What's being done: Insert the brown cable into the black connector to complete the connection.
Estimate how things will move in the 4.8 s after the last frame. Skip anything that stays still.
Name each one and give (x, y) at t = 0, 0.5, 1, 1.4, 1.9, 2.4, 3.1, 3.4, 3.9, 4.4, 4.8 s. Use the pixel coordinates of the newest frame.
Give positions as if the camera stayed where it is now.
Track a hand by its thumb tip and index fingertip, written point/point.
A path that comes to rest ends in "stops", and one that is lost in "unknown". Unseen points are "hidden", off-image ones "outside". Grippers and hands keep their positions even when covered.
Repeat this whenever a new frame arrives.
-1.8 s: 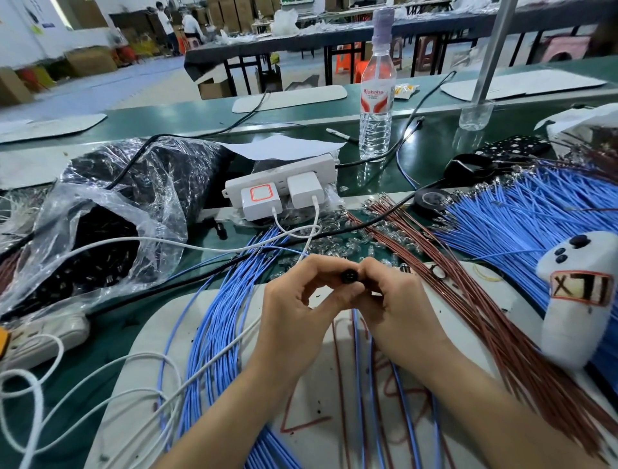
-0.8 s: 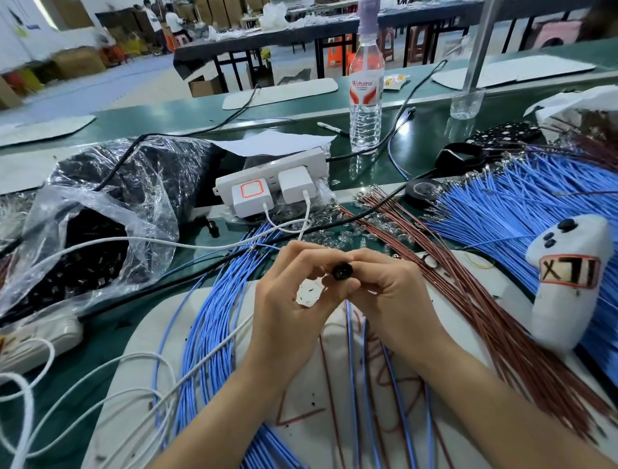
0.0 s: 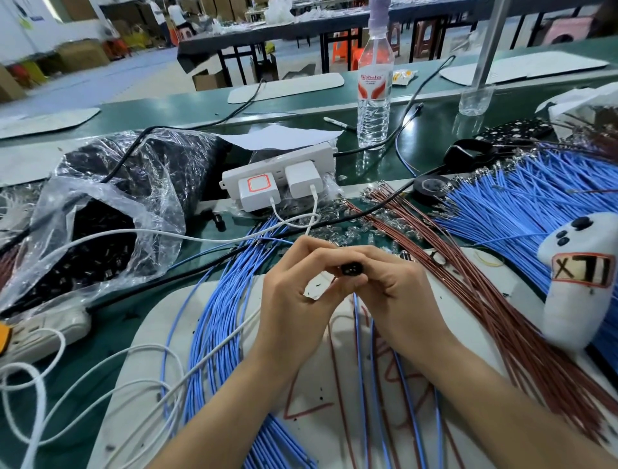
black connector with blue and brown cables: (351, 269) (337, 254) (333, 255) (347, 267) (351, 265) (352, 268) (365, 279) (368, 286) (360, 272) (366, 271) (368, 273)
small clear bulb: hidden hidden hidden (361, 232) (368, 248) (364, 258) (373, 272) (376, 281) (368, 267) (374, 270) (374, 271)
left hand: (361, 272)/(359, 252) (357, 260)/(350, 248) (345, 262)/(344, 248) (357, 277)/(358, 261) (364, 275)/(365, 253) (363, 276)/(363, 258) (372, 286)/(374, 281) (378, 292)/(381, 287) (366, 277)/(368, 273) (370, 280)/(377, 262) (367, 284)/(376, 270)
right hand: (345, 268)/(328, 257) (354, 277)/(333, 265) (361, 245)/(357, 240) (360, 241)/(359, 231) (371, 253)/(368, 235) (362, 260)/(364, 251) (375, 275)/(372, 274) (379, 282)/(378, 282) (377, 268)/(360, 265) (371, 274)/(346, 280) (380, 267)/(355, 277)

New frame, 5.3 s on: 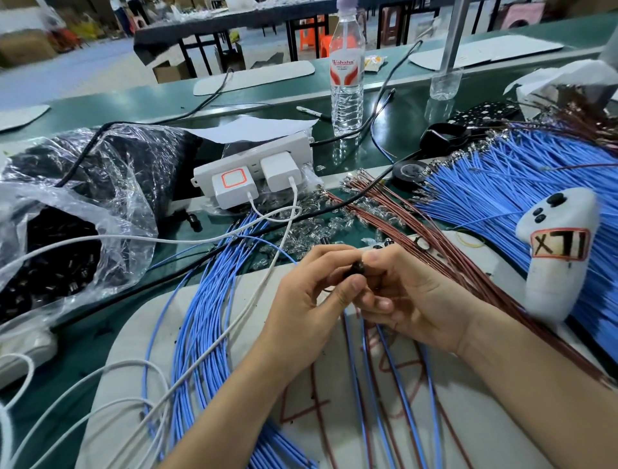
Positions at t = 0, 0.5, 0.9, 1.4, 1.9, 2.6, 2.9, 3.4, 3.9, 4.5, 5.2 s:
black connector with blue and brown cables: (355, 269) (355, 268) (349, 265) (339, 260) (344, 265) (362, 277) (363, 276) (359, 267) (328, 260) (347, 271) (345, 273)
small clear bulb: (363, 261) (363, 259) (385, 234) (363, 244) (360, 259) (371, 265) (372, 262) hidden hidden (363, 260) (362, 266)
left hand: (359, 278)/(369, 256) (356, 281)/(356, 256) (354, 276)/(355, 262) (341, 269)/(344, 252) (345, 276)/(350, 257) (364, 286)/(358, 280) (367, 285)/(361, 277) (363, 275)/(359, 264) (341, 261)/(347, 251) (360, 275)/(360, 265) (360, 281)/(355, 268)
right hand: (359, 263)/(337, 275) (361, 250)/(357, 256) (392, 225)/(387, 228) (361, 255)/(361, 241) (362, 254)/(365, 260) (371, 264)/(374, 270) (375, 246)/(379, 266) (365, 245)/(373, 262) (378, 248)/(369, 248) (358, 255)/(372, 253) (360, 250)/(370, 257)

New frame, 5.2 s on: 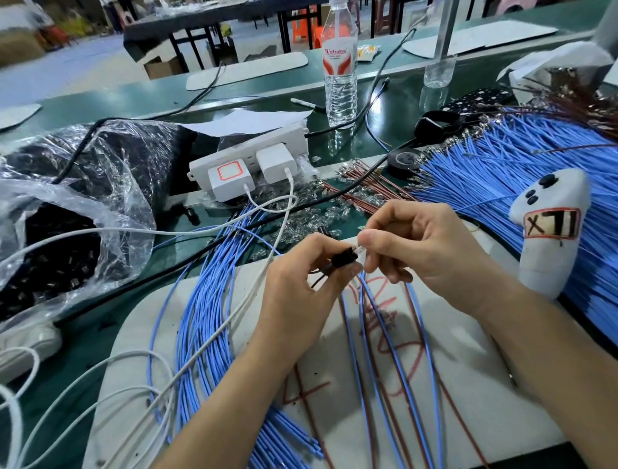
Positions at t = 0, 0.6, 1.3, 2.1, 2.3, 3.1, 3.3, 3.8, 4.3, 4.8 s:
black connector with blue and brown cables: (343, 258) (353, 272) (357, 276) (355, 266) (355, 267) (342, 252) (347, 250) (363, 236) (365, 236) (346, 244)
small clear bulb: (359, 250) hidden hidden (365, 260) (363, 258) (356, 246) (363, 240) (380, 226) (368, 231) (357, 236)
left hand: (358, 265)/(353, 253) (372, 281)/(362, 273) (372, 283)/(369, 271) (372, 271)/(365, 266) (366, 271)/(363, 268) (353, 250)/(352, 241) (349, 250)/(354, 233) (348, 247)/(346, 218) (345, 249)/(343, 210) (354, 249)/(352, 232)
right hand: (357, 235)/(367, 241) (358, 258)/(374, 261) (361, 266)/(377, 266) (364, 249)/(379, 252) (364, 255)/(380, 255) (353, 228)/(343, 250) (358, 231)/(327, 255) (384, 203)/(334, 241) (387, 217)/(340, 235) (364, 235)/(357, 241)

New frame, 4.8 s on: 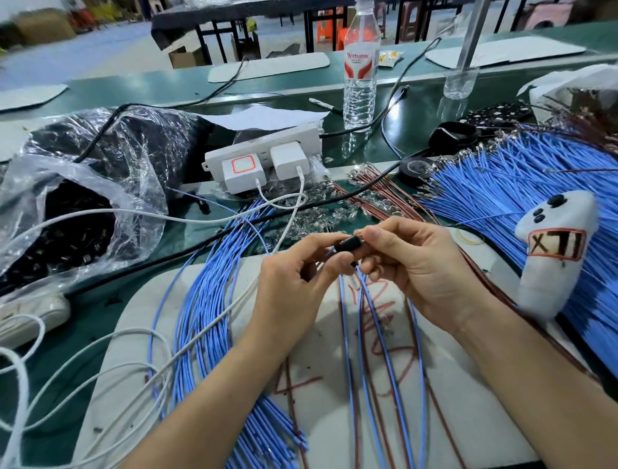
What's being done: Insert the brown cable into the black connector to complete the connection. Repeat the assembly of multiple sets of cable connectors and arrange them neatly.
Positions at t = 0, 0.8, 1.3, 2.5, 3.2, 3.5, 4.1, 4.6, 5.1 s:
black connector with blue and brown cables: (348, 245) (346, 260) (443, 189) (372, 248) hidden hidden hidden hidden hidden
brown cable: hidden hidden hidden hidden hidden hidden (420, 207) (429, 165) (454, 198)
left hand: (356, 249)/(355, 233) (349, 269)/(345, 269) (340, 227)/(349, 214) (377, 263)/(377, 225) (392, 237)/(375, 231) (394, 202)/(410, 200) (421, 198)/(422, 198) (364, 121)/(371, 121) (313, 136)/(334, 76)
right hand: (366, 237)/(359, 243) (360, 253)/(369, 256) (444, 175)/(462, 172) (394, 226)/(378, 220) (427, 223)/(419, 207) (439, 233)/(434, 206) (424, 211)/(430, 213) (454, 177)/(434, 186) (445, 183)/(424, 194)

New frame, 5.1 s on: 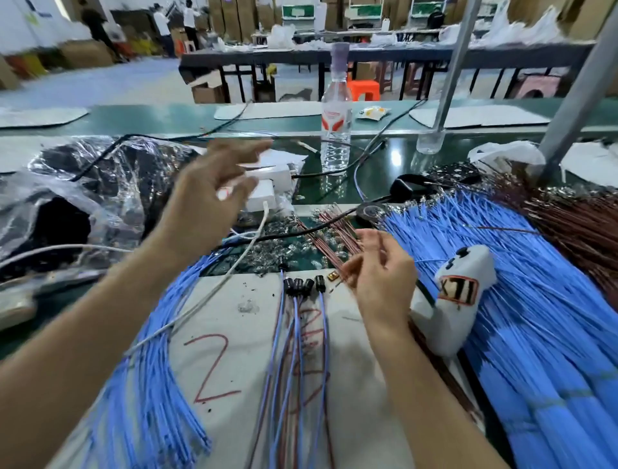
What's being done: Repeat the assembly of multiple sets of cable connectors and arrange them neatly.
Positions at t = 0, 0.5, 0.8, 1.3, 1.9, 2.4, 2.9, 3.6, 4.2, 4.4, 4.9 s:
brown cable: (375, 242) (353, 241) (351, 242) (351, 242) (364, 240) (347, 235) (333, 240) (322, 238) (326, 233) (321, 243) (335, 256)
left hand: (254, 181)/(270, 138) (94, 290)/(113, 271) (52, 223)/(55, 214) (80, 248)/(83, 250) (286, 281)/(281, 258) (282, 278)/(284, 261) (278, 277)/(282, 262) (279, 275)/(277, 256) (284, 276)/(284, 262) (288, 278)/(283, 264) (267, 279)/(281, 281)
right hand: (367, 229)/(350, 236) (344, 246)/(326, 255) (342, 249)/(325, 259) (339, 251)/(322, 261) (363, 232)/(342, 244) (344, 237)/(322, 244) (327, 243)/(309, 245) (319, 236)/(305, 247) (307, 244)/(295, 250) (286, 257)/(276, 256) (317, 249)/(338, 199)

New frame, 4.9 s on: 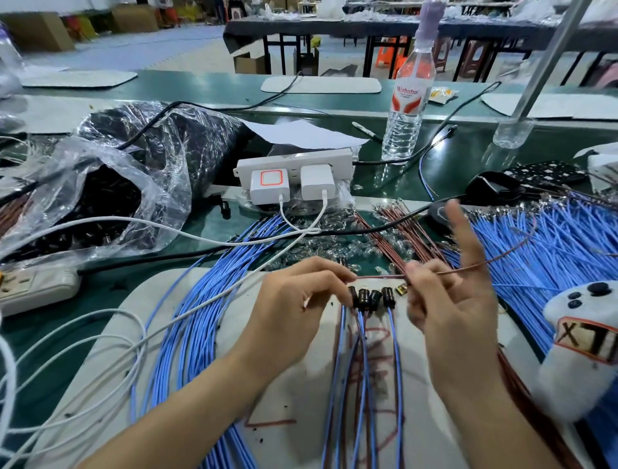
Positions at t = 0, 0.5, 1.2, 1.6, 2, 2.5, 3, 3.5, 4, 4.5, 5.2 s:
brown cable: (430, 274) (397, 248) (300, 253) (299, 253) (300, 250) (237, 245) hidden hidden hidden hidden hidden
black connector: hidden hidden (366, 294) (364, 294) (362, 299) (307, 241) (194, 200) (208, 205) (226, 209) (312, 264) (274, 237)
blue cable: hidden hidden hidden hidden hidden hidden hidden (249, 387) (358, 295) (418, 254) (364, 171)
left hand: (331, 286)/(351, 293) (257, 238)/(246, 235) (359, 294)/(360, 282) (358, 292)/(361, 286) (346, 298)/(352, 300) (318, 247)/(323, 232) (204, 205)/(212, 196) (214, 209)/(224, 203) (235, 213)/(221, 208) (312, 269)/(318, 258) (284, 237)/(294, 232)
right hand: (407, 262)/(447, 203) (489, 243)/(505, 257) (343, 296)/(355, 280) (344, 295)/(352, 284) (345, 298)/(353, 289) (339, 297)/(346, 292) (200, 457)/(203, 406) (248, 380)/(245, 349) (368, 330)/(366, 332) (411, 268)/(388, 284) (401, 249)/(394, 261)

